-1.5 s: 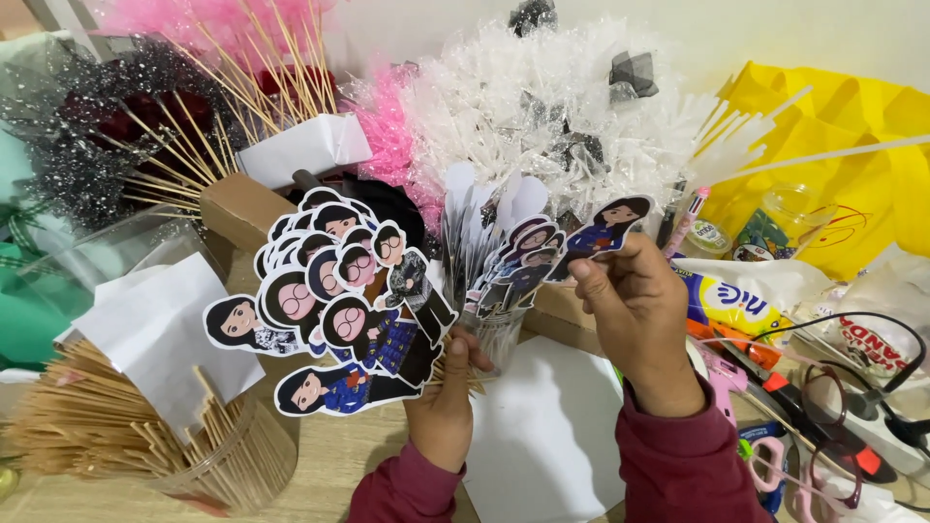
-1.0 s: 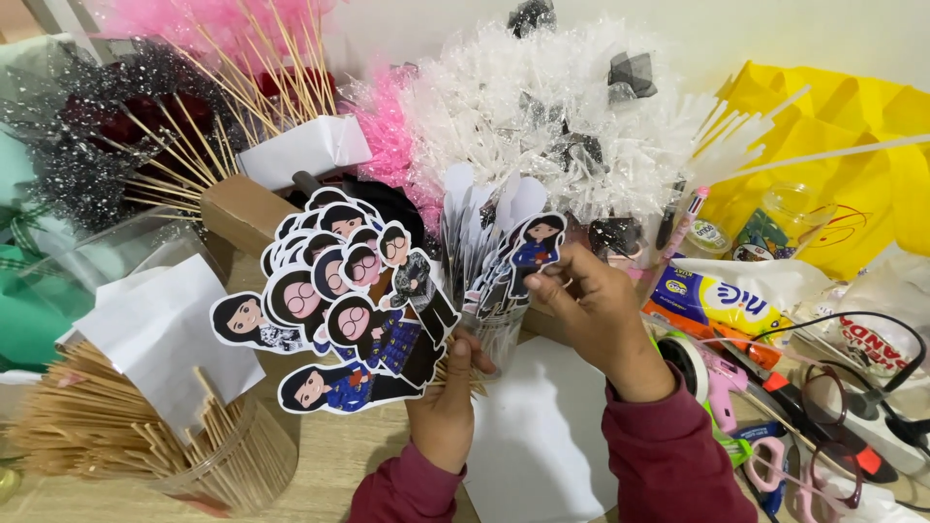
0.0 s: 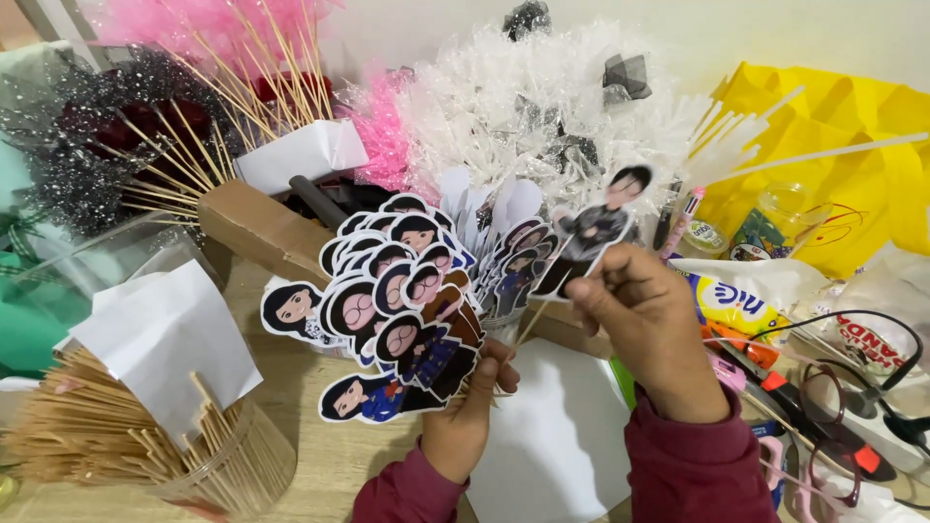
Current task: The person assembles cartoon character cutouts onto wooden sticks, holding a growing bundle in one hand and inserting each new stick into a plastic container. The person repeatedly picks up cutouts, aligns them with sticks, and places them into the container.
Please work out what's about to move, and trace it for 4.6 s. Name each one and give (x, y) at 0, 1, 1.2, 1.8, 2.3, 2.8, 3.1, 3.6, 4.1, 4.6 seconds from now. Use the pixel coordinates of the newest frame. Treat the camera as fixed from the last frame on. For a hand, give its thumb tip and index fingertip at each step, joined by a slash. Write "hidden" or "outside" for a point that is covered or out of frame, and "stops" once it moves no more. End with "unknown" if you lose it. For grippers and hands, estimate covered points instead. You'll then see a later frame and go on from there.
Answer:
bundle of cartoon cutouts on sticks: (381, 298) (370, 296) (376, 298) (416, 296) (391, 296) (333, 306) (335, 298) (335, 299) (334, 298) (366, 291)
man cutout in gray patterned shirt: (593, 232) (550, 248) (563, 230) stops
hijab woman cutout in brown outfit: (448, 311) (435, 302) (441, 304) (495, 290) (517, 277) (614, 242) (610, 247) (579, 266) (522, 267) (514, 273)
hijab woman cutout in blue plaid: (427, 357) (418, 349) (424, 349) (466, 342) (484, 311) (427, 302) (424, 296) (424, 296) (423, 296) (448, 298)
hijab woman cutout in brown outfit: hidden hidden hidden hidden hidden (388, 277) (384, 271) (385, 272) (383, 271) (416, 269)
hijab woman cutout in teal batik: hidden hidden hidden (419, 340) (432, 321) (372, 324) (371, 316) (372, 316) (371, 315) (400, 312)
long-haired girl cutout in blue jacket: (382, 398) (376, 391) (380, 393) (406, 395) (382, 396) (349, 403) (347, 394) (348, 394) (346, 393) (364, 385)
left hand: (489, 359)/(504, 360) (477, 354)/(492, 355) (483, 356)/(499, 362) (505, 373)/(518, 401) (488, 366)/(510, 388) (450, 353)/(475, 353) (446, 352)/(470, 347) (447, 351)/(473, 350) (447, 351)/(473, 351) (467, 354)/(492, 363)
right hand: (572, 288)/(588, 294) (545, 283)/(555, 287) (558, 303)/(566, 302) (474, 366)/(518, 308) (495, 339)/(507, 253) (595, 267)/(611, 246) (589, 260)/(597, 250) (565, 272)/(570, 260) (522, 285)/(533, 279) (498, 342)/(520, 331)

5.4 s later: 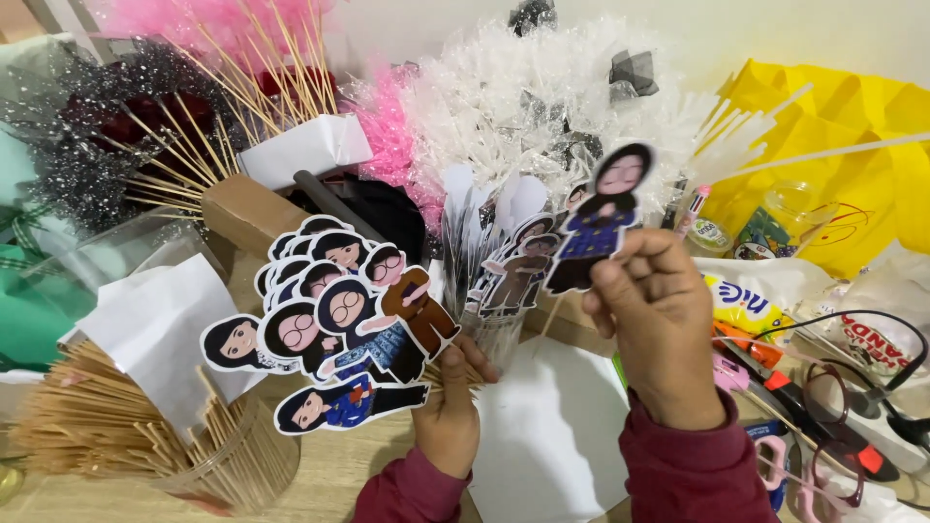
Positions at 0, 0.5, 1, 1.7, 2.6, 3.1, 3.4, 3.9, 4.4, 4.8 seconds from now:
bundle of cartoon cutouts on sticks: (328, 317) (323, 315) (321, 308) (327, 310) (342, 292) (355, 332) (437, 367) (333, 323) (326, 321) (324, 318)
clear plastic cup of cutouts: (496, 340) (496, 340) (496, 340) (496, 340) (495, 346) (514, 366) stops
man cutout in gray patterned shirt: (572, 225) (572, 225) (572, 225) (572, 225) (535, 264) hidden hidden hidden hidden hidden
hijab woman cutout in blue plaid: (597, 225) (550, 249) (520, 273) (483, 291) hidden hidden hidden hidden hidden hidden
hijab woman cutout in brown outfit: (411, 302) (406, 296) (400, 289) (409, 295) (417, 280) (435, 304) (489, 291) (609, 261) (603, 305) (514, 320)
hijab woman cutout in teal batik: (375, 340) (370, 337) (366, 328) (373, 334) (386, 312) (408, 352) (398, 347) (381, 339) (377, 335) (373, 331)
long-haired girl cutout in blue jacket: (349, 404) (346, 400) (342, 392) (345, 398) (356, 373) (377, 426) (366, 421) (348, 413) stops
left hand: (447, 349)/(482, 368) (444, 348)/(477, 350) (438, 343)/(461, 312) (444, 350)/(473, 352) (450, 341)/(450, 309) (458, 356)/(453, 335) (495, 383)/(494, 356) (441, 352)/(480, 335) (439, 350)/(471, 330) (434, 349)/(468, 328)
right hand: (596, 267)/(615, 259) (560, 278)/(581, 277) (528, 299)/(535, 283) (499, 323)/(527, 323) (532, 296)/(532, 261) (621, 260)/(619, 263) (519, 360)/(523, 331) (598, 284)/(624, 268) (589, 316)/(629, 310) (510, 320)/(528, 314)

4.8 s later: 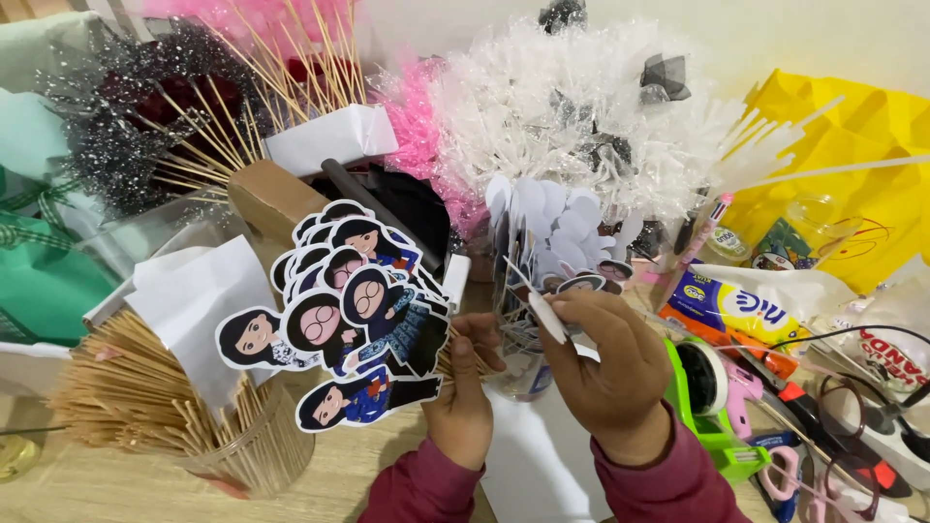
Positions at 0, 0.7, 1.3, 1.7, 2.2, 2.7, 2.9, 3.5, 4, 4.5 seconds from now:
bundle of cartoon cutouts on sticks: (349, 305) (358, 310) (397, 384) (404, 384) (401, 350) (406, 343) stops
hijab woman cutout in brown outfit: (546, 315) (509, 302) hidden hidden hidden hidden hidden hidden hidden hidden
hijab woman cutout in teal batik: (397, 321) (409, 329) (462, 351) (525, 376) (876, 308) (636, 224) (593, 230) (575, 233) (588, 243) (622, 242)
long-haired girl cutout in blue jacket: (366, 397) (369, 402) (390, 408) (406, 414) (430, 422) stops
left hand: (458, 341)/(490, 323) (468, 350)/(484, 330) (501, 401)/(506, 371) (469, 409)/(483, 376) (494, 350)/(513, 365) (494, 354)/(514, 368) (496, 353)/(514, 381) (494, 352)/(519, 348) (495, 354)/(519, 353) (497, 354)/(520, 358)
right hand: (541, 315)/(561, 309) (504, 315)/(535, 287) (455, 396)/(491, 337) (534, 372)/(558, 370) (868, 317)/(924, 307) (652, 244)/(669, 243) (622, 247)/(631, 243) (598, 255)/(616, 240) (622, 256)/(633, 261) (657, 254)/(665, 254)

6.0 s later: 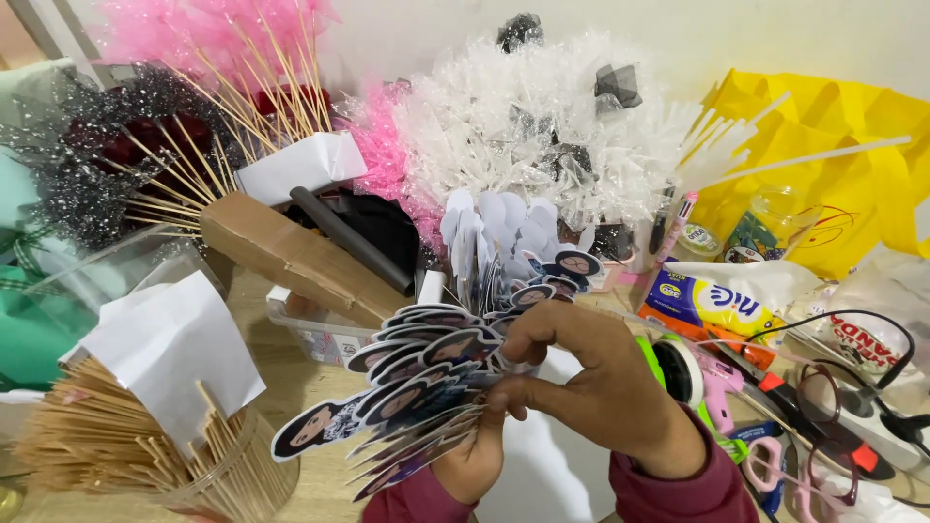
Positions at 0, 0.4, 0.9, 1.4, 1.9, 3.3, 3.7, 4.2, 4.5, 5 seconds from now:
bundle of cartoon cutouts on sticks: (418, 385) (434, 363) (405, 343) (423, 335) (429, 337) (432, 349) (436, 356) (381, 329) (372, 329) (368, 328)
long-haired girl cutout in blue jacket: hidden hidden (425, 428) (500, 347) (801, 254) (563, 290) (565, 282) hidden hidden hidden
hijab woman cutout in blue plaid: hidden hidden hidden hidden (471, 355) (475, 367) (487, 370) (555, 279) (809, 245) (702, 227)
left hand: (499, 397)/(518, 409) (507, 398)/(522, 415) (487, 392)/(495, 390) (500, 399)/(495, 369) (488, 397)/(485, 370) (488, 405)/(502, 398) (497, 412)/(513, 387) (473, 393)/(486, 352) (467, 388)/(488, 368) (465, 388)/(476, 355)
right hand: (494, 388)/(513, 355) (497, 373)/(518, 374) (421, 478)/(464, 412) (490, 380)/(517, 361) (753, 260)/(778, 266) (567, 306)/(579, 309) (512, 416)/(541, 359) (554, 335)/(564, 336) (736, 272)/(743, 288) (631, 274)/(629, 300)

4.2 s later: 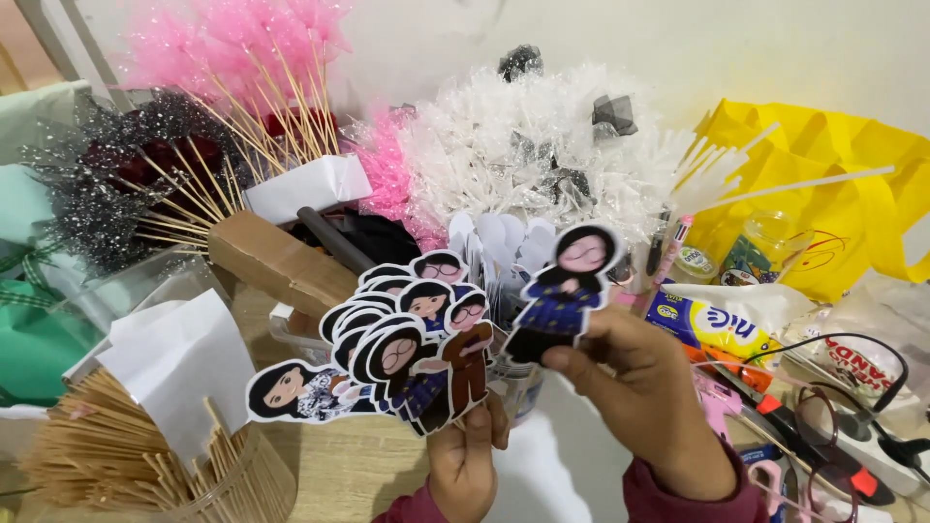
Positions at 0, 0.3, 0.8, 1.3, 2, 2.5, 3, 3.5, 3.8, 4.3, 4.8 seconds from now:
bundle of cartoon cutouts on sticks: (389, 346) (380, 345) (376, 344) (384, 342) (386, 339) (379, 337) (367, 338) (354, 338) (387, 328) (440, 320) (399, 306)
clear plastic cup of cutouts: (516, 389) (516, 389) (516, 389) (516, 389) (516, 389) (516, 389) (511, 387) (491, 365) (496, 372) stops
hijab woman cutout in blue plaid: (559, 298) (802, 268) (700, 249) (602, 268) (578, 293) (551, 308) hidden hidden hidden hidden hidden
hijab woman cutout in brown outfit: (466, 349) (458, 345) (451, 345) (459, 343) (458, 341) (453, 342) (443, 341) (432, 338) (456, 330) (504, 347) (605, 269)
man cutout in blue plaid shirt: hidden hidden hidden hidden hidden hidden hidden hidden hidden (510, 275) (606, 212)
left hand: (479, 409)/(492, 369) (473, 404)/(493, 385) (471, 405)/(481, 372) (474, 403)/(489, 375) (473, 399)/(492, 387) (471, 401)/(489, 391) (465, 399)/(478, 376) (455, 394)/(478, 418) (467, 396)/(490, 406) (489, 400)/(503, 443) (470, 382)/(492, 409)
right hand: (559, 352)/(569, 353) (734, 293)/(741, 308) (633, 294)/(632, 319) (580, 310)/(597, 331) (575, 310)/(593, 325) (570, 325)/(586, 344) (525, 398)/(506, 350) (467, 372)/(533, 304) (514, 375)/(571, 309) (481, 391)/(497, 358) (564, 318)/(566, 324)

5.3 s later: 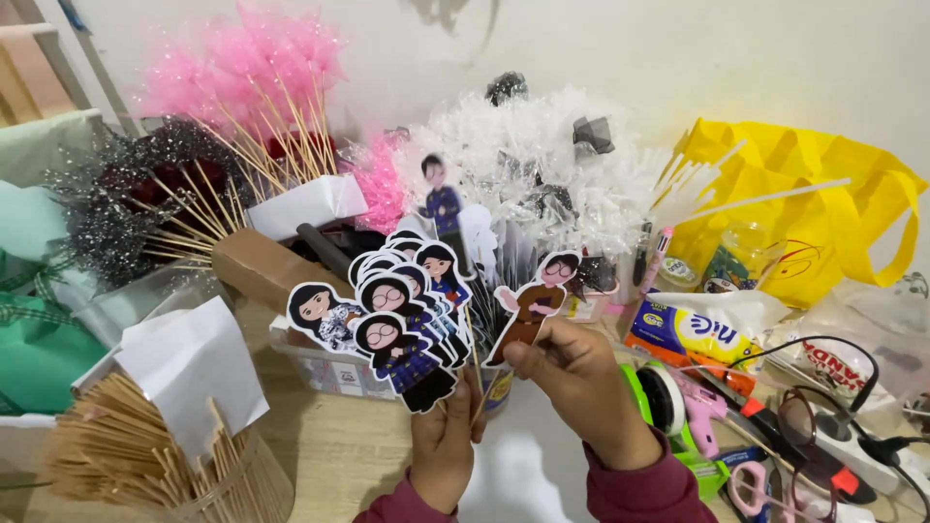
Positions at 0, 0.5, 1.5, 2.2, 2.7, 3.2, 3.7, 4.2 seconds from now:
bundle of cartoon cutouts on sticks: (400, 317) (401, 314) (383, 311) (363, 307) (373, 304) (360, 308) (358, 311) (368, 323)
hijab woman cutout in brown outfit: (532, 309) (592, 284) (545, 296) (585, 299) (535, 277) (519, 298) (494, 310) hidden
man cutout in blue plaid shirt: (443, 208) (395, 231) hidden (425, 256) hidden hidden hidden hidden
left hand: (462, 385)/(478, 402) (458, 380)/(490, 383) (439, 375)/(457, 383) (436, 361)/(418, 340) (441, 358)/(433, 342) (433, 358)/(421, 340) (435, 361)/(429, 346) (454, 377)/(437, 351)
right hand: (509, 347)/(524, 371) (566, 321)/(562, 338) (529, 323)/(546, 351) (551, 322)/(558, 341) (517, 306)/(536, 337) (500, 319)/(525, 354) (489, 333)/(512, 348) (476, 360)/(489, 353)

